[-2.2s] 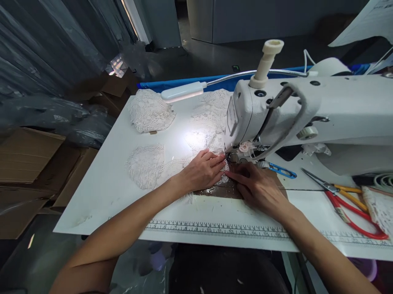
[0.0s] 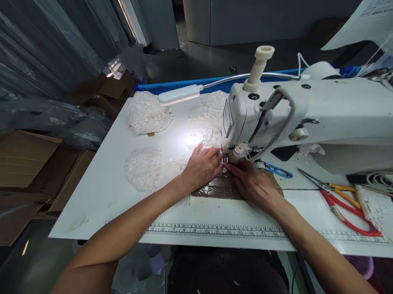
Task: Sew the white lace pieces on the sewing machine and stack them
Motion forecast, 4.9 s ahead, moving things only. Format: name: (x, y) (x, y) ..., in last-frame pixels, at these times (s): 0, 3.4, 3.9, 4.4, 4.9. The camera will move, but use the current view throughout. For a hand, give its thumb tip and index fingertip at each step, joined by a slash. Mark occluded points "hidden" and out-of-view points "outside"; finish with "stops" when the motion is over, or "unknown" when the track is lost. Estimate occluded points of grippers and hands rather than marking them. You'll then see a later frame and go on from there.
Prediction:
left hand: (223, 165)/(223, 158) (224, 168)/(222, 168) (223, 168)/(223, 168) (221, 171)/(220, 172) (220, 171)/(220, 172)
right hand: (237, 175)/(227, 165) (241, 163)/(238, 165) (235, 174)/(226, 165) stops

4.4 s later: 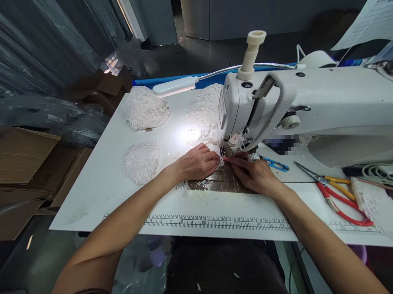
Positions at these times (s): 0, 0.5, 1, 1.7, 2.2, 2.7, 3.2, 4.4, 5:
white lace piece: (211, 145) (210, 145) (210, 147) (211, 146) (209, 142) (209, 142) (209, 141) (205, 136) (205, 135)
left hand: (218, 165)/(217, 166) (217, 165)/(217, 166) (216, 167)/(218, 167) (218, 167)/(219, 166) (218, 167)/(216, 167) (217, 168)/(217, 168) (216, 167)/(218, 164) (216, 165)/(217, 156) (215, 161)/(218, 152)
right hand: (233, 168)/(224, 158) (234, 169)/(223, 160) (242, 161)/(231, 156) (235, 168)/(225, 158) (230, 171)/(220, 162) (231, 172)/(221, 165) (231, 170)/(221, 162) (241, 157)/(239, 162) (242, 162)/(236, 158)

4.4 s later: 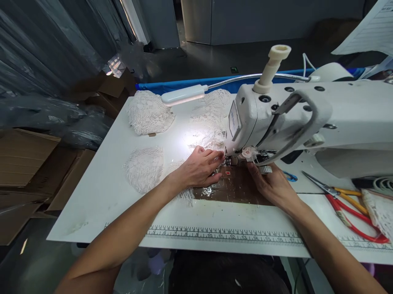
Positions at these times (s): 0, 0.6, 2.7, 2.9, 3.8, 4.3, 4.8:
white lace piece: (178, 180) (178, 180) (231, 271) (220, 234) (211, 190) stops
left hand: (223, 174)/(223, 163) (222, 170)/(224, 160) (255, 267)/(259, 246) (231, 216)/(236, 200) (227, 181)/(228, 180) (225, 178)/(220, 179) (221, 170)/(215, 177)
right hand: (249, 167)/(247, 171) (249, 171)/(242, 166) (277, 251)/(247, 210) (238, 232)/(219, 202) (245, 174)/(238, 170) (224, 188)/(217, 184) (218, 188)/(219, 197)

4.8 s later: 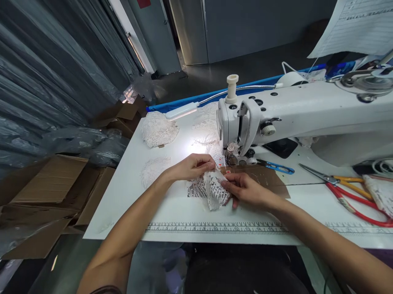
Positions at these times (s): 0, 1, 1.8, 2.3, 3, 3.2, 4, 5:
white lace piece: (210, 186) (214, 173) (213, 177) (212, 178) (214, 174) stops
left hand: (217, 167)/(214, 174) (220, 185)/(220, 185) (221, 187)/(223, 184) (234, 196)/(227, 192) (215, 181)/(217, 183) (225, 184)/(225, 182) (225, 187)/(226, 186) (226, 188)/(228, 191)
right hand: (218, 183)/(220, 192) (243, 176)/(233, 175) (241, 175)/(230, 171) (234, 177)/(226, 172) (234, 178)/(223, 169) (231, 175)/(224, 167) (244, 176)/(231, 171) (254, 168)/(241, 163)

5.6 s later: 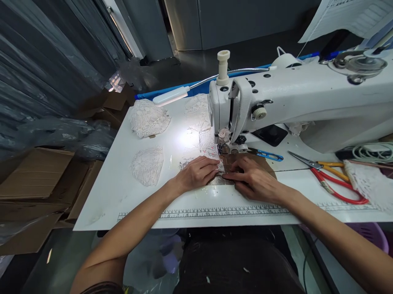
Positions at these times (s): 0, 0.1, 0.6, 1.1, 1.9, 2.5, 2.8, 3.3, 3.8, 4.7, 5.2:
white lace piece: (207, 163) (207, 163) (207, 163) (206, 162) (208, 163) (207, 163) (207, 161) (207, 160) (208, 158) (207, 153) (207, 152)
left hand: (218, 173)/(219, 172) (219, 174)/(220, 173) (220, 177)/(219, 176) (219, 176)/(220, 174) (218, 174)/(218, 174) (218, 175)/(217, 175) (219, 178)/(216, 164) (214, 173)/(215, 164) (217, 173)/(216, 162) (215, 165)/(219, 157) (214, 164)/(219, 156)
right hand: (237, 183)/(221, 179) (237, 183)/(221, 178) (234, 173)/(221, 169) (228, 165)/(219, 158) (236, 177)/(221, 176) (235, 175)/(220, 172) (232, 177)/(218, 173) (230, 176)/(219, 173) (231, 176)/(218, 173) (229, 173)/(217, 167) (228, 172)/(217, 167)

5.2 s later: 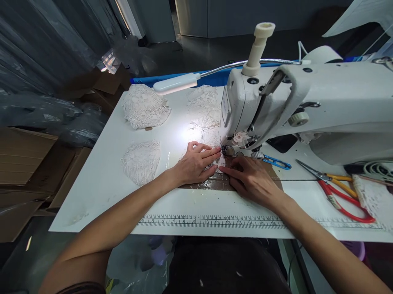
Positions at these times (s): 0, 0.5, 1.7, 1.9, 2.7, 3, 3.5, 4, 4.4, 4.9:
white lace piece: (211, 153) (210, 152) (210, 150) (210, 151) (211, 147) (210, 145) stops
left hand: (217, 167)/(223, 158) (217, 167)/(223, 158) (217, 167)/(221, 159) (217, 167)/(222, 159) (217, 163)/(222, 155) (218, 160)/(221, 151) (215, 169)/(218, 168) (216, 161)/(218, 160) (219, 164)/(220, 165) (220, 166)/(221, 165)
right hand: (231, 177)/(220, 170) (231, 178)/(220, 170) (230, 178)/(220, 170) (230, 178)/(220, 170) (230, 173)/(222, 166) (230, 169)/(222, 161) (246, 169)/(237, 164) (231, 174)/(221, 164) (232, 176)/(221, 167) (244, 165)/(232, 163)

